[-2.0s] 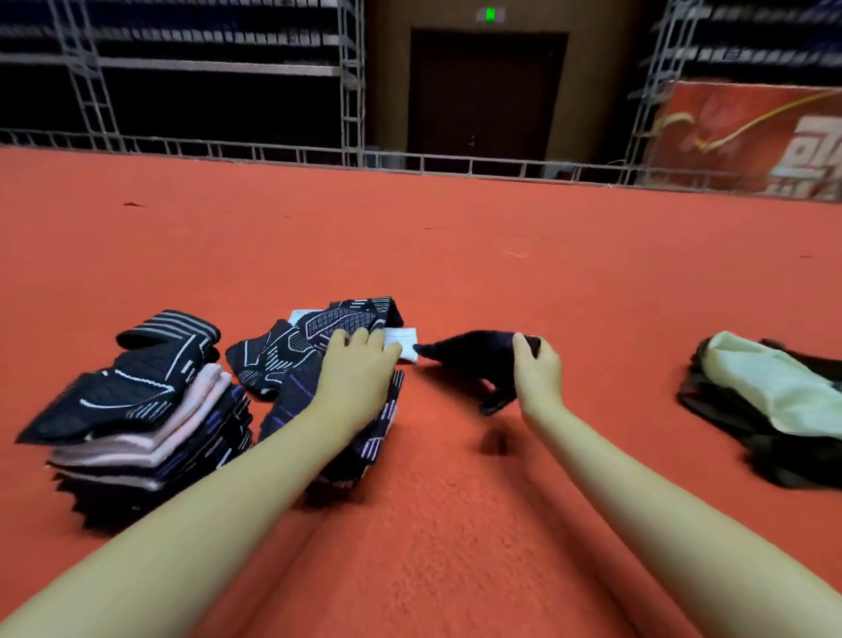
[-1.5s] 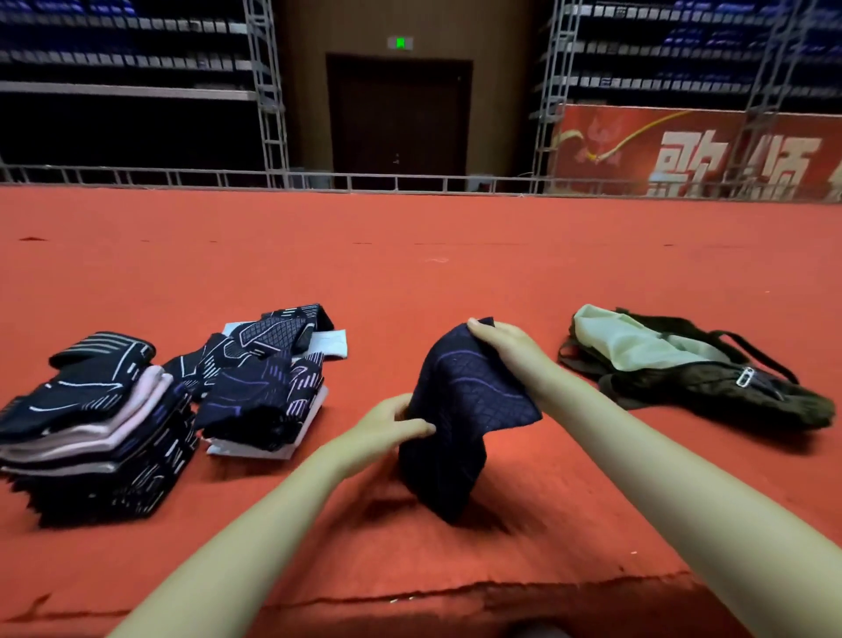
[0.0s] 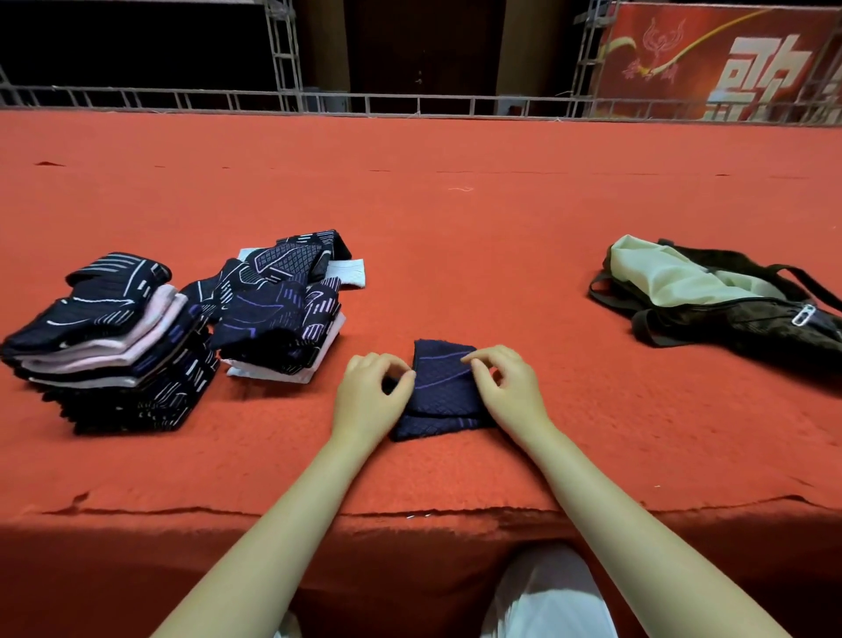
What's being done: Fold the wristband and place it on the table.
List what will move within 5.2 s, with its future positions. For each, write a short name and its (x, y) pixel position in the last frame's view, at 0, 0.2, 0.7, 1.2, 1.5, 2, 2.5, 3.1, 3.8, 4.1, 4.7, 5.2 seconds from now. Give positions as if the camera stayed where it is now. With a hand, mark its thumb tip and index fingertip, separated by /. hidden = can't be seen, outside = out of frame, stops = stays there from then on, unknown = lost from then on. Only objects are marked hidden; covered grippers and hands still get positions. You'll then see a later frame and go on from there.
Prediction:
navy wristband with purple lines: (443, 388) (447, 388) (440, 388) (434, 393) (432, 392) (356, 295) (265, 296) (275, 269) (278, 300) (267, 298) (275, 303) (275, 303)
black wristband with pink lines: (279, 263) (279, 263) (279, 263) (279, 263) (279, 263) (279, 263) (279, 263) (279, 263) (279, 263) (279, 263) (278, 257) (273, 219)
left hand: (408, 374)/(407, 375) (419, 376)/(415, 368) (412, 379)/(396, 343) (409, 382)/(391, 359) (403, 395)/(398, 363) (313, 320)/(302, 287) (246, 307)/(236, 294) (248, 276)/(241, 253) (250, 310)/(241, 290) (226, 218)/(229, 199) (188, 263)/(204, 267) (192, 254)/(205, 250)
right hand: (475, 362)/(463, 362) (480, 368)/(478, 352) (470, 371)/(469, 357) (456, 372)/(471, 364) (452, 382)/(468, 380) (384, 282)/(394, 279) (284, 272)/(293, 282) (287, 263)/(298, 270) (310, 280)/(332, 283) (319, 253)/(330, 270) (295, 244)/(298, 248) (283, 193)/(286, 182)

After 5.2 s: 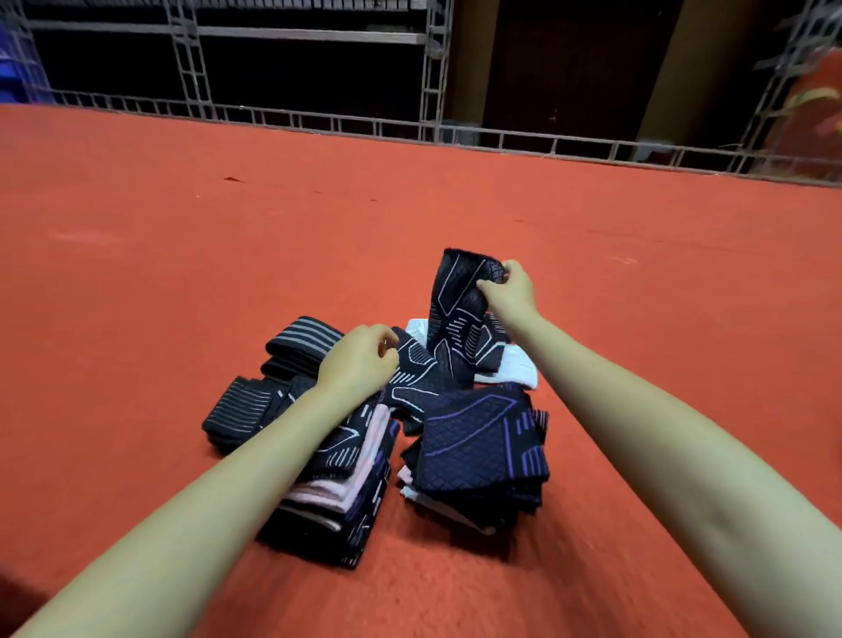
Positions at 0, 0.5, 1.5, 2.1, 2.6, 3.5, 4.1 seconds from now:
black wristband with pink lines: (467, 312) (651, 275) (752, 631) outside outside outside (727, 637)
left hand: (391, 349)/(399, 342) (642, 296)/(599, 278) (627, 553)/(604, 508) (633, 567)/(627, 516) (649, 572)/(651, 539) (630, 592)/(598, 512) (632, 571)/(578, 501)
right hand: (484, 284)/(489, 274) (703, 203)/(697, 179) (828, 628)/(823, 611) (800, 611)/(805, 603) outside/(693, 609) (727, 619)/(716, 574) (695, 599)/(676, 567)

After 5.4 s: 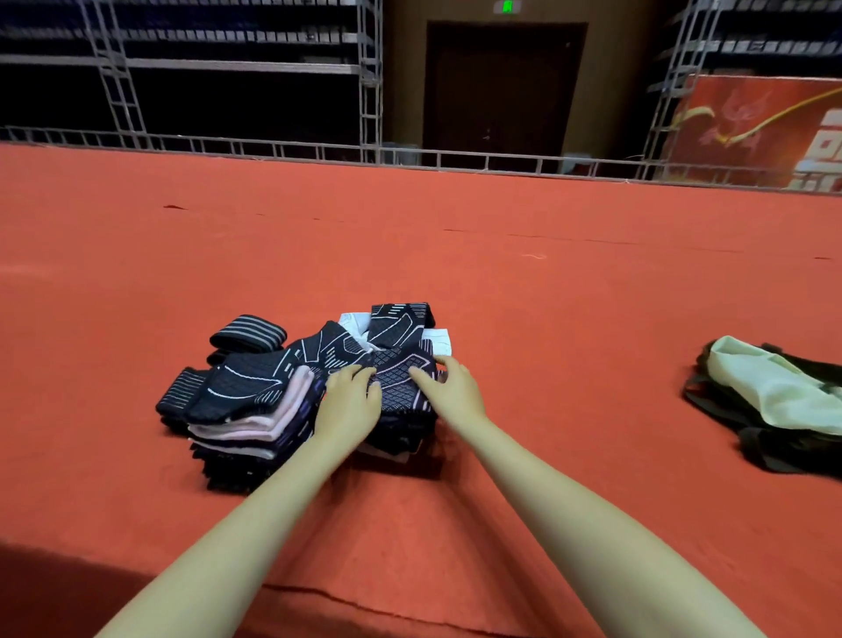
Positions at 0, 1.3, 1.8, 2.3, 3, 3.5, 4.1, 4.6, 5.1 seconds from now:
black wristband with white lines: (399, 325) (502, 327) (579, 413) (567, 475) (537, 494) (508, 489) (491, 482) (495, 488) (498, 491)
left hand: (373, 385)/(371, 370) (423, 314)/(433, 298) unknown
right hand: (412, 368)/(427, 360) (516, 281)/(509, 280) (603, 318)/(587, 303) (615, 436)/(606, 434) (590, 487)/(587, 464) (531, 489)/(506, 475) (509, 489)/(520, 459) (509, 491)/(524, 459) (502, 451)/(503, 416)

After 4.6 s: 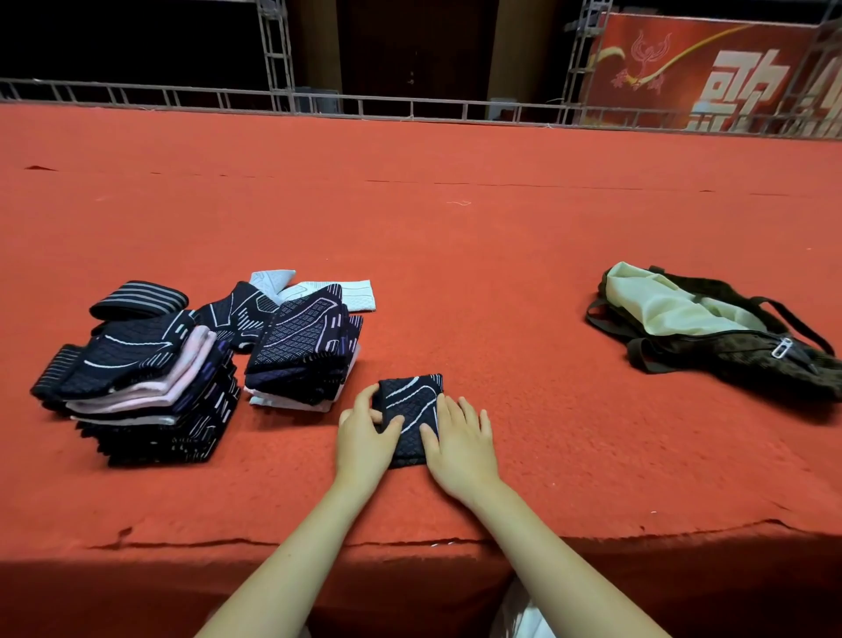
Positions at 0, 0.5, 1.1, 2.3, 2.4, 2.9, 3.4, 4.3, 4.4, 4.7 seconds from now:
black wristband with white lines: (408, 418) (412, 421) (413, 422) (293, 321) stops
white patterned wristband: (343, 293) (343, 293) (343, 293) (343, 293) (343, 293) (343, 293) (343, 297) (506, 396) (505, 397) (477, 400)
left hand: (398, 417)/(379, 384) (390, 420)/(373, 383) (388, 419)/(388, 402) (282, 332)/(264, 317) (284, 334)/(265, 316) (331, 287)/(325, 288) (329, 293)/(323, 293) (449, 402)/(436, 383) (453, 405)/(437, 382) (436, 406)/(421, 373)
right hand: (426, 420)/(441, 391) (419, 386)/(419, 354) (414, 404)/(421, 371) (320, 315)/(348, 328) (321, 317)/(347, 329) (370, 294)/(379, 313) (384, 302)/(387, 300) (581, 385)/(576, 388) (566, 389)/(562, 386) (519, 383)/(522, 396)

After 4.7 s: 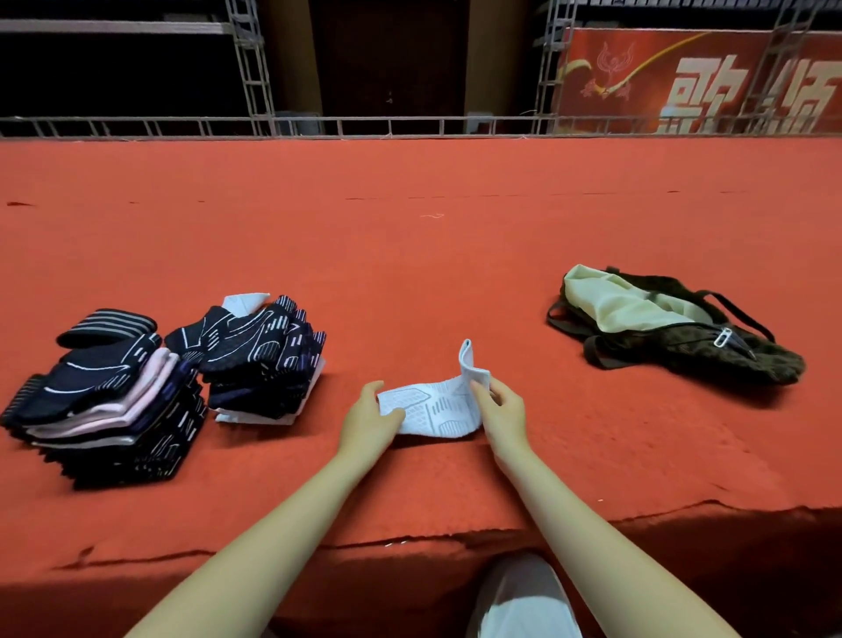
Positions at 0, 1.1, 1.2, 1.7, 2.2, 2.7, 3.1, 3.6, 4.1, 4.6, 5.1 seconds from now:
white patterned wristband: (437, 405) (388, 408) (386, 409) (396, 400) (344, 323) (260, 330) (269, 339) (241, 333) stops
black wristband with white lines: (197, 334) (197, 334) (197, 334) (197, 334) (197, 334) (197, 334) (197, 334) (197, 334) (206, 330) (248, 220) (423, 337)
white patterned wristband: (245, 304) (245, 304) (245, 304) (245, 304) (245, 304) (245, 304) (245, 304) (245, 304) (236, 301) (202, 152) hidden
left hand: (395, 413)/(382, 382) (371, 420)/(361, 405) (368, 420)/(357, 404) (387, 411)/(391, 397) (309, 330)/(311, 289) (230, 333)/(228, 312) (245, 342)/(249, 332) (98, 270)/(121, 269) (132, 341)/(147, 350) (118, 293)/(135, 287) (332, 296)/(347, 288)
right hand: (473, 386)/(474, 398) (416, 420)/(403, 397) (417, 418)/(403, 398) (418, 416)/(421, 391) (360, 332)/(360, 333) (272, 324)/(305, 307) (280, 341)/(308, 311) (211, 265)/(227, 275) (193, 337)/(222, 318) (255, 192)/(265, 182) (409, 287)/(404, 286)

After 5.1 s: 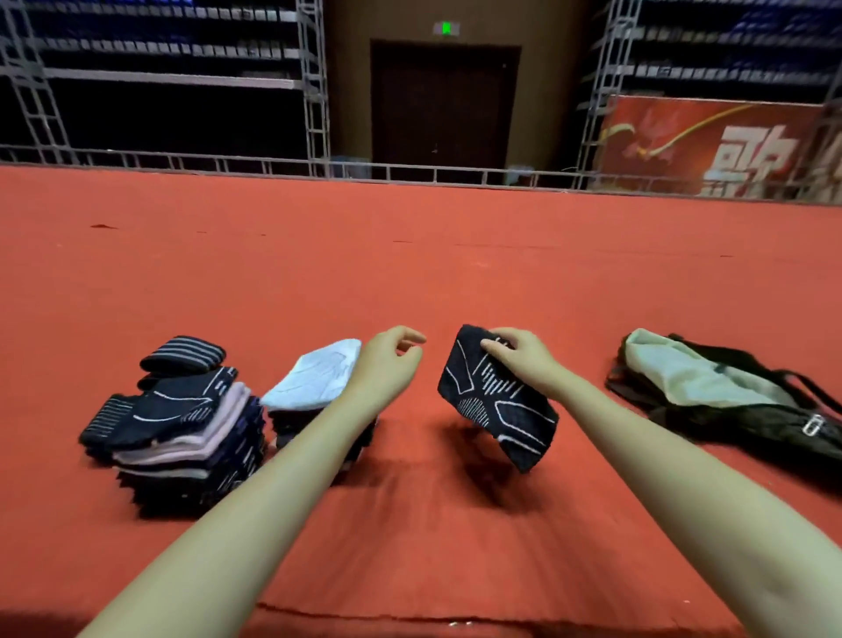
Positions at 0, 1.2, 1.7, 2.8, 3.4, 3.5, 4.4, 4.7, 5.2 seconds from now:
black wristband with white lines: (496, 397) (460, 495) (456, 508) (421, 510) (415, 501) (415, 501) (328, 347) (334, 370) (337, 369)
left hand: (413, 349)/(426, 341) (405, 477)/(395, 435) (387, 490)/(385, 460) (413, 494)/(393, 465) (387, 484)/(364, 460) (398, 489)/(375, 462) (287, 339)/(288, 309) (300, 377)/(308, 358) (301, 354)/(306, 341)
right hand: (483, 344)/(476, 342) (479, 485)/(489, 467) (500, 475)/(501, 479) (445, 509)/(447, 482) (445, 505)/(453, 483) (443, 498)/(451, 488) (346, 333)/(345, 350) (346, 359)/(352, 372) (349, 344)/(373, 354)

